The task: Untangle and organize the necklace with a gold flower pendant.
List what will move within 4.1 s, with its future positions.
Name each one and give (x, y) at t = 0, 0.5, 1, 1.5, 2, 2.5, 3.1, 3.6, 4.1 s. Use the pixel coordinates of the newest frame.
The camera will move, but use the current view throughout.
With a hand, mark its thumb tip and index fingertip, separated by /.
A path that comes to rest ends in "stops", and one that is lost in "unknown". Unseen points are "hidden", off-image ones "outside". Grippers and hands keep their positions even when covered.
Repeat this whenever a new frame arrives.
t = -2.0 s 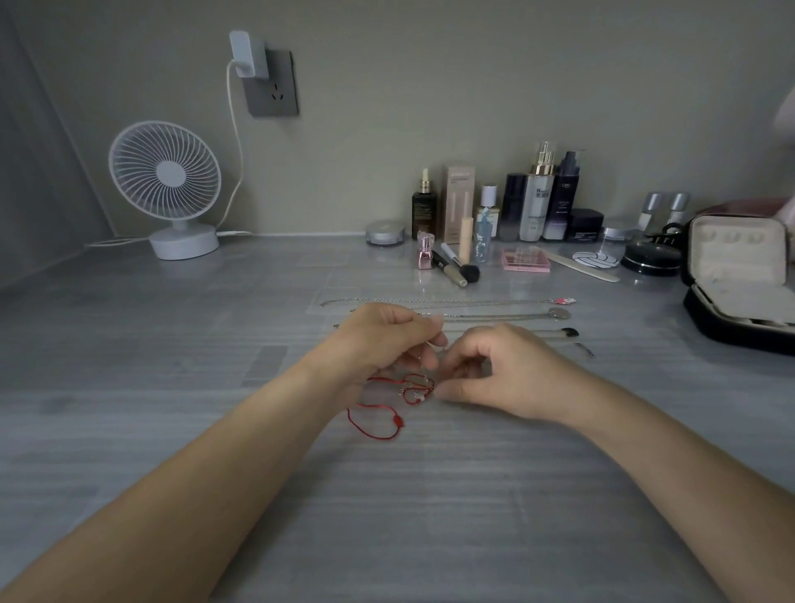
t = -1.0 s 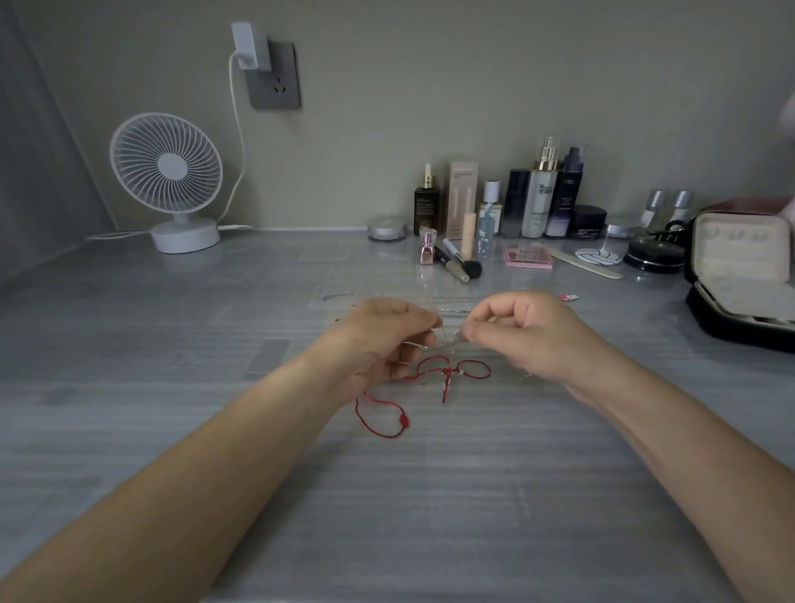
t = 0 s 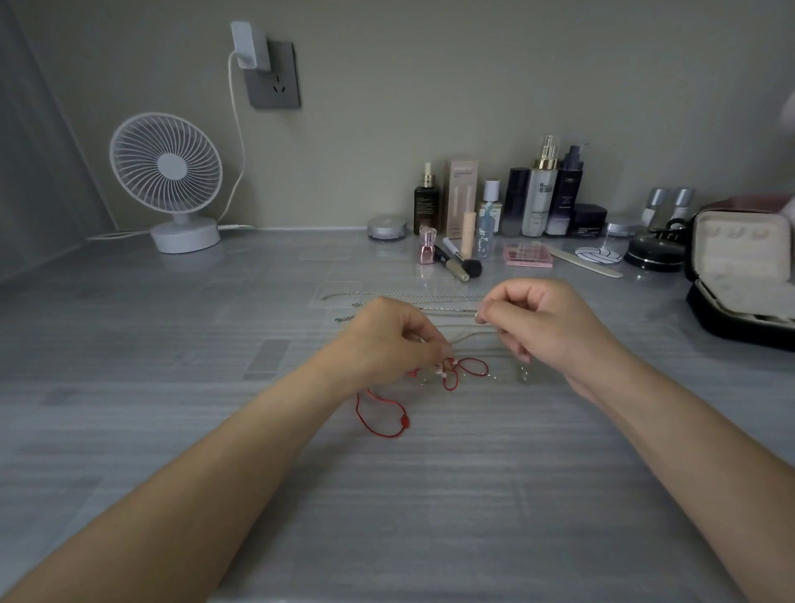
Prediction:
red rope necklace: (420, 379) (421, 377) (418, 377) (418, 377) (418, 377) (418, 377) (418, 377) (457, 385) (442, 390)
necklace with gold flower pendant: (470, 342) (457, 346) (445, 343) (489, 371) (490, 379) (488, 379) (485, 373) (474, 325) (477, 275)
left hand: (450, 348)/(449, 352) (452, 340)/(452, 348) (443, 304)/(449, 317) (450, 299)/(454, 336) (441, 307)/(446, 337) (449, 324)/(455, 350) (460, 338)/(463, 353) (479, 322)/(490, 320) (456, 298)/(472, 311)
right hand: (478, 310)/(477, 323) (455, 333)/(460, 340) (439, 352)/(443, 348) (485, 332)/(496, 341) (492, 380)/(496, 375) (499, 375)/(495, 376) (493, 357)/(493, 364) (474, 325)/(467, 327) (498, 237)/(488, 247)

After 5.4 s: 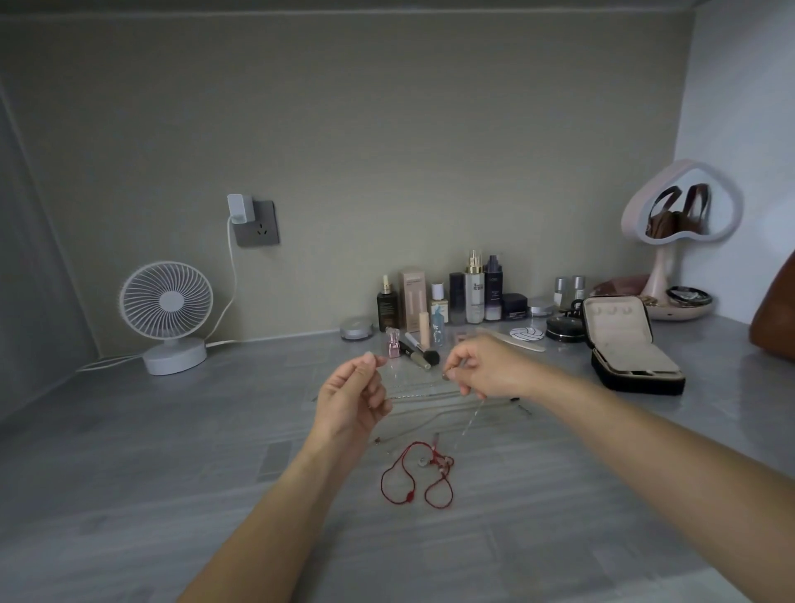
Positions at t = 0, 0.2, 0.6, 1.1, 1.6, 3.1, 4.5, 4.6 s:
red rope necklace: (417, 470) (435, 453) (443, 457) (443, 439) (446, 452) (445, 454) (457, 436) (457, 435)
necklace with gold flower pendant: (467, 423) (433, 355) (429, 357) (430, 356) (484, 426) (458, 448) (451, 451) (451, 451)
left hand: (376, 358)/(386, 363) (390, 367)/(396, 378) (442, 411)/(445, 393) (445, 413)/(439, 413) (445, 424)/(448, 430) (427, 407)/(429, 413) (438, 402)/(447, 420) (433, 401)/(442, 419)
right hand: (445, 373)/(443, 379) (440, 328)/(434, 336) (397, 298)/(389, 302) (434, 305)/(424, 296) (496, 425)/(487, 425) (452, 410)/(443, 404) (456, 388)/(462, 399) (457, 389)/(462, 398)

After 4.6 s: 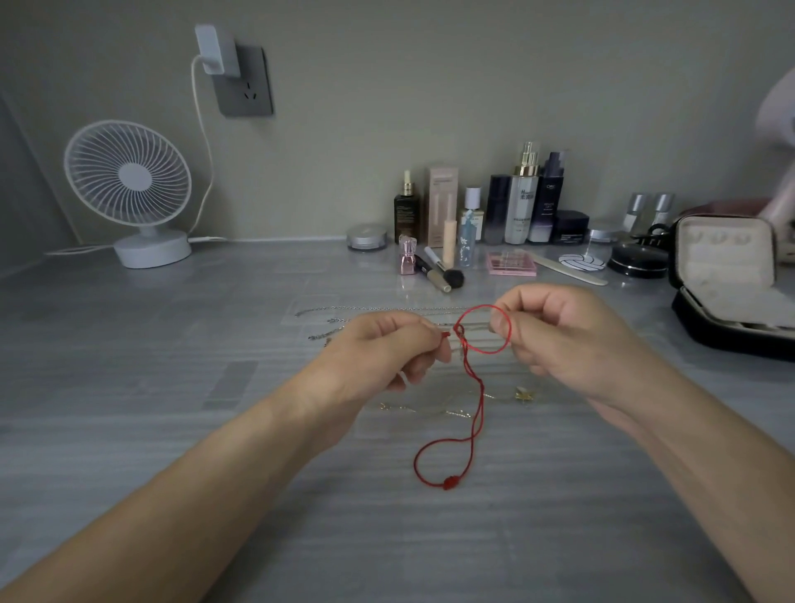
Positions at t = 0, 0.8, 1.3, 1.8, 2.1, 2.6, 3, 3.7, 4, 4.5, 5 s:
red rope necklace: (476, 383) (474, 400) (456, 370) (429, 363) (415, 360) (406, 346) (400, 355) (413, 364) (421, 366) (426, 380) (423, 375)
left hand: (446, 333)/(457, 361) (464, 349)/(465, 358) (441, 330)/(454, 354) (414, 295)/(425, 307) (403, 291)/(406, 297) (393, 290)/(388, 292) (411, 293)/(406, 299) (439, 317)/(434, 323) (417, 299)/(419, 309) (450, 341)/(457, 341) (450, 339)/(449, 324)
right hand: (486, 320)/(494, 333) (455, 340)/(456, 338) (502, 293)/(504, 311) (498, 287)/(476, 316) (473, 314)/(474, 337) (483, 313)/(489, 327) (478, 324)/(478, 342) (446, 353)/(465, 366) (454, 355)/(473, 366) (460, 349)/(476, 360) (447, 361)/(469, 365)

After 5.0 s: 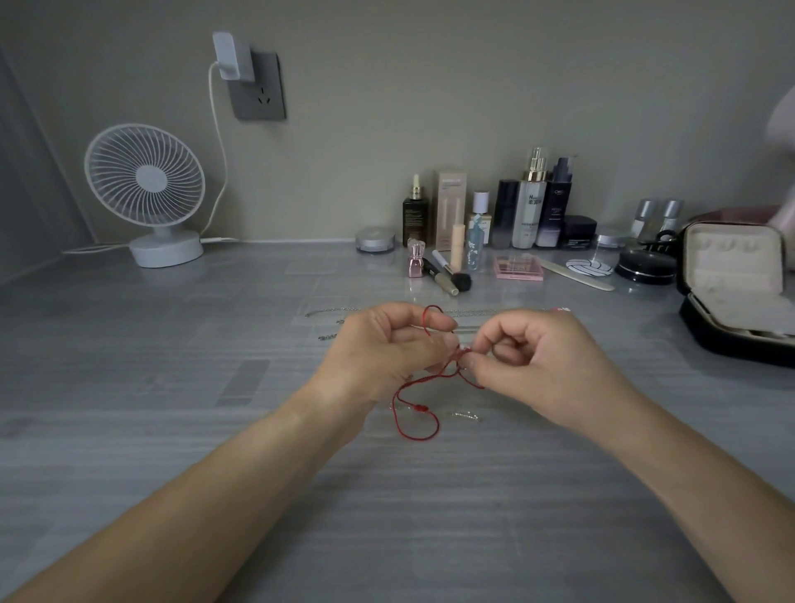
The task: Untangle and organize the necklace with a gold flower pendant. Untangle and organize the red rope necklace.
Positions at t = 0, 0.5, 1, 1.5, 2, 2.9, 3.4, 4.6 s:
red rope necklace: (432, 375) (453, 382) (455, 376) (422, 375) (406, 350) (294, 437) stops
necklace with gold flower pendant: (467, 415) (467, 415) (470, 413) (470, 413) (470, 412) (505, 411) (507, 413) (455, 276)
left hand: (459, 342)/(458, 327) (466, 346)/(468, 343) (452, 314)/(461, 337) (438, 309)/(445, 330) (389, 285)/(380, 301) (465, 373)/(462, 354) (471, 371)/(478, 364) (381, 255)/(371, 294)
right hand: (455, 363)/(478, 367) (470, 344)/(474, 355) (469, 341)/(474, 354) (509, 315)/(485, 306) (546, 311)/(526, 295) (486, 340)/(476, 356) (538, 409)/(556, 409) (554, 269)/(551, 270)

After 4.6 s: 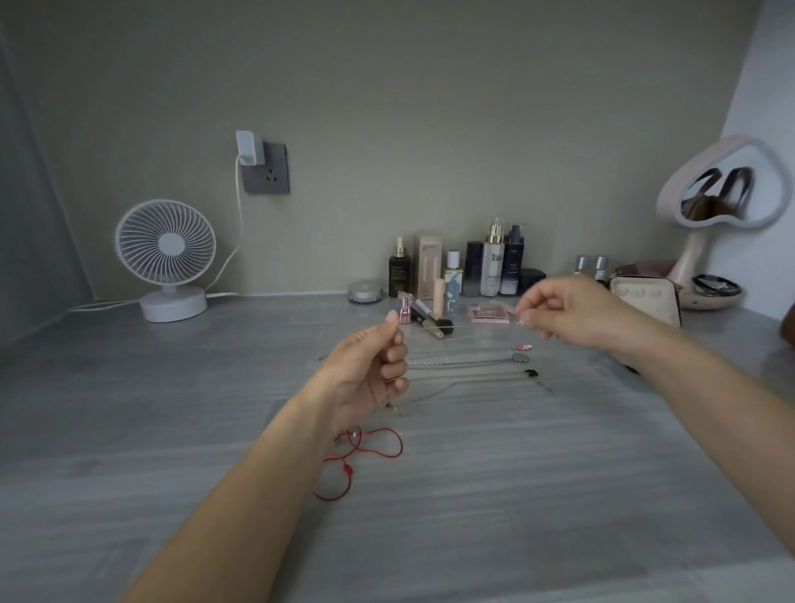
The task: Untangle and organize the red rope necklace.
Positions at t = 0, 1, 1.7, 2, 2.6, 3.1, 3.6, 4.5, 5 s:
red rope necklace: (355, 453) (355, 453) (355, 453) (355, 453) (347, 442) (354, 431) (378, 421) (384, 424) (416, 365)
necklace with gold flower pendant: (457, 326) (455, 385) stops
left hand: (401, 312)/(397, 340) (366, 361)/(353, 376) (349, 403)/(348, 401) (342, 427)/(340, 425) (356, 376)/(358, 392) (358, 338)/(360, 344) (397, 372)/(399, 377) (406, 347)/(419, 363) (382, 335)/(395, 352)
right hand: (520, 317)/(518, 319) (523, 379)/(520, 382) (446, 408)/(452, 408) (360, 421)/(360, 423) (346, 413)/(342, 410) (354, 383)/(353, 398) (390, 357)/(397, 361) (412, 335)/(412, 340) (498, 356)/(500, 367)

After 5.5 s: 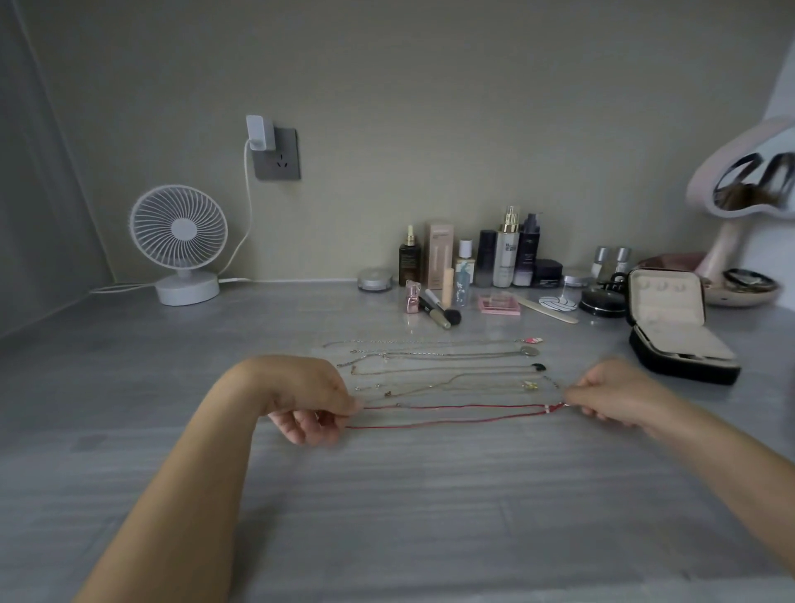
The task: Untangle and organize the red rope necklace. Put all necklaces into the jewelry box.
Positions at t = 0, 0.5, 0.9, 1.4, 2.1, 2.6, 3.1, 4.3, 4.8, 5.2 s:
red rope necklace: (441, 414) (406, 426) (465, 378) (561, 369) (570, 333) (616, 339) (654, 343) (614, 340) (613, 342) (619, 334)
black jewelry box with cream lining: (677, 328) (677, 328) (677, 328) (677, 328) (675, 321) (648, 362) (659, 390) (646, 400) stops
left hand: (367, 405)/(345, 423) (415, 362)/(406, 369) (459, 314)/(506, 374) (556, 365)/(573, 383) (551, 324)/(565, 342) (600, 327)/(615, 344) (635, 335)/(642, 352) (610, 326)/(603, 334) (598, 310)/(584, 331) (594, 321)/(594, 331)
right hand: (565, 400)/(581, 414) (468, 412)/(467, 396) (472, 354)/(476, 352) (590, 335)/(590, 316) (639, 338)/(656, 321) (613, 389)/(623, 357) (649, 358)/(662, 334) (615, 305)/(609, 311) (612, 293)/(621, 310) (622, 336)/(642, 359)

